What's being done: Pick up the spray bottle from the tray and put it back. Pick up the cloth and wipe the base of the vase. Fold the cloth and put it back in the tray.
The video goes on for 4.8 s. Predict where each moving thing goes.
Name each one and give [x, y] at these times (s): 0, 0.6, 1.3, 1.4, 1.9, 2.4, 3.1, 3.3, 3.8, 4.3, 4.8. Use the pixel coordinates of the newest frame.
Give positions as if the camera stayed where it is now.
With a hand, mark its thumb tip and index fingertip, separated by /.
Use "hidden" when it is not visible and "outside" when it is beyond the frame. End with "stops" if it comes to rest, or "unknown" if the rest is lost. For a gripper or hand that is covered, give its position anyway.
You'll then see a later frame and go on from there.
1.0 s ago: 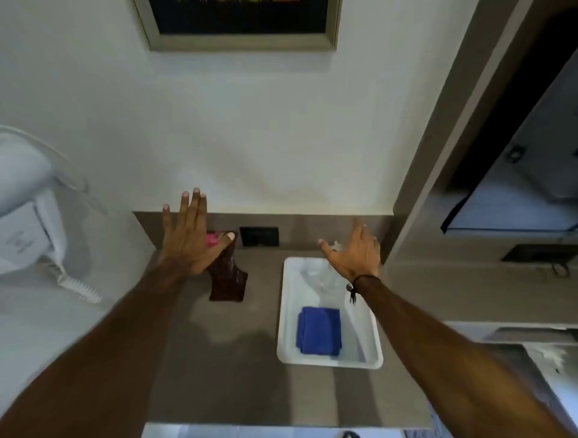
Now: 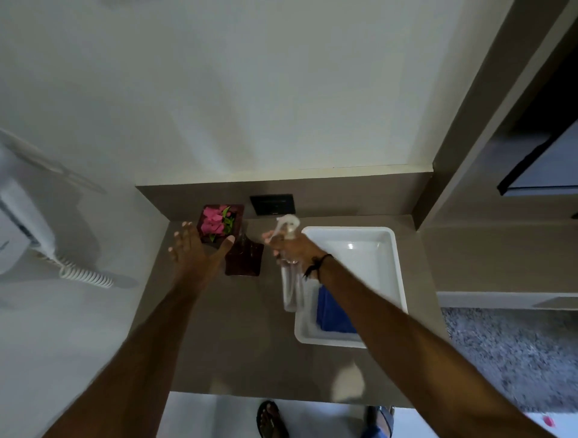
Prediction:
clear spray bottle: [290, 266] [279, 272] [349, 241] stops
blue cloth: [334, 312] [334, 312] [334, 312] [334, 312] [337, 311] [295, 252] [260, 244] [250, 240] [258, 246] [258, 231] [340, 296]
left hand: [230, 238]/[193, 223] [230, 239]/[191, 222] [232, 239]/[192, 223] [231, 240]/[191, 223] [231, 238]/[188, 224] [232, 238]/[191, 222] [232, 237]/[191, 223] [234, 237]/[189, 225] [234, 238]/[190, 226] [231, 230]/[188, 215] [321, 295]/[316, 279]
right hand: [268, 244]/[265, 243] [249, 245]/[261, 248] [333, 220]/[341, 225] [330, 226]/[343, 220] [336, 319]/[346, 290] [292, 252]/[301, 252] [258, 259]/[262, 254] [251, 246]/[249, 246] [262, 261]/[262, 258] [263, 234]/[268, 229] [341, 289]/[349, 293]

